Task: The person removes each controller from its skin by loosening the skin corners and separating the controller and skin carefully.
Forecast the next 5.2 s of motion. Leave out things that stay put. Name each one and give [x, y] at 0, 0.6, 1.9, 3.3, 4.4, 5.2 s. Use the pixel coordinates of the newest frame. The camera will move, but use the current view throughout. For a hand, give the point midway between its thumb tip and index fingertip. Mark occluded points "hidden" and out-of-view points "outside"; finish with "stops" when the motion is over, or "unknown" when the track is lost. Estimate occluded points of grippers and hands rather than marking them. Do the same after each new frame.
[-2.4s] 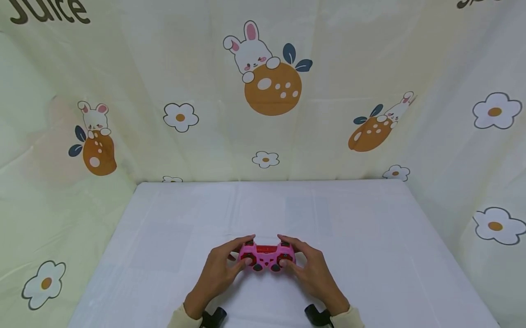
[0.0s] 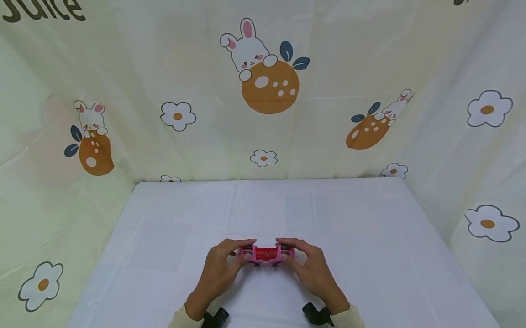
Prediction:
left hand: [263, 245] [262, 249] [261, 251] [264, 257] stops
right hand: [285, 246] [285, 250] [286, 253] [285, 257] [277, 256] [282, 256]

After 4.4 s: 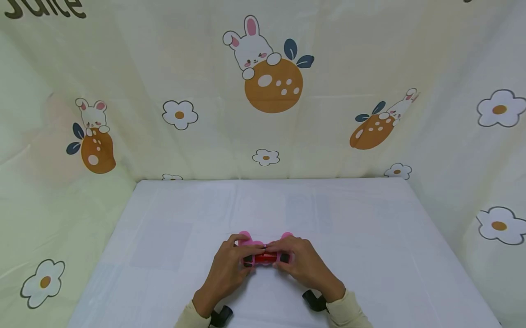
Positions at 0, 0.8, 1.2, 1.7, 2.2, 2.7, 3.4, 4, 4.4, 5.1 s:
right hand: [279, 256] [284, 256] [286, 253] [288, 254] [288, 256] [291, 264] [298, 268] [300, 265] [300, 263] [283, 258]

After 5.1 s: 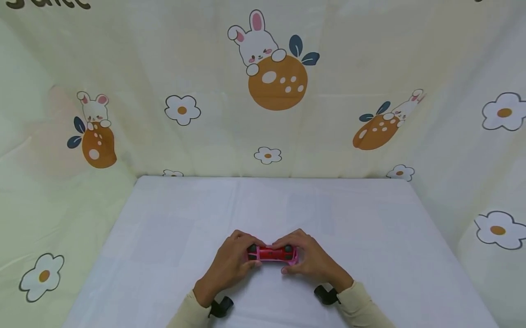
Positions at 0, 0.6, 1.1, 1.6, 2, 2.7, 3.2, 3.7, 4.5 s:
left hand: [272, 252] [272, 246] [264, 249] [261, 252] [263, 250] [260, 252] [254, 257] [256, 257] [261, 257]

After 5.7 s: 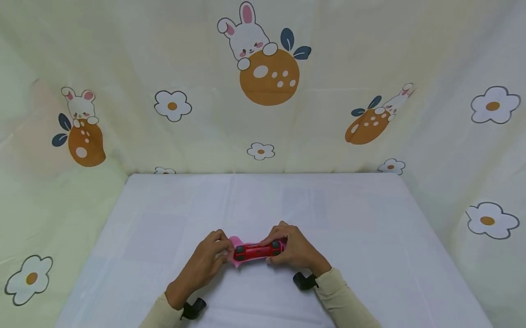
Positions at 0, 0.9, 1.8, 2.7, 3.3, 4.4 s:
red game controller: [258, 251] [258, 248] [255, 238] [255, 235] [255, 235] [253, 228]
pink silicone controller skin: [253, 251] [255, 251] [257, 245] [256, 241] [256, 243] [254, 236]
left hand: [243, 255] [249, 252] [247, 232] stops
right hand: [272, 250] [270, 246] [280, 232] [283, 229] [287, 234] [285, 229]

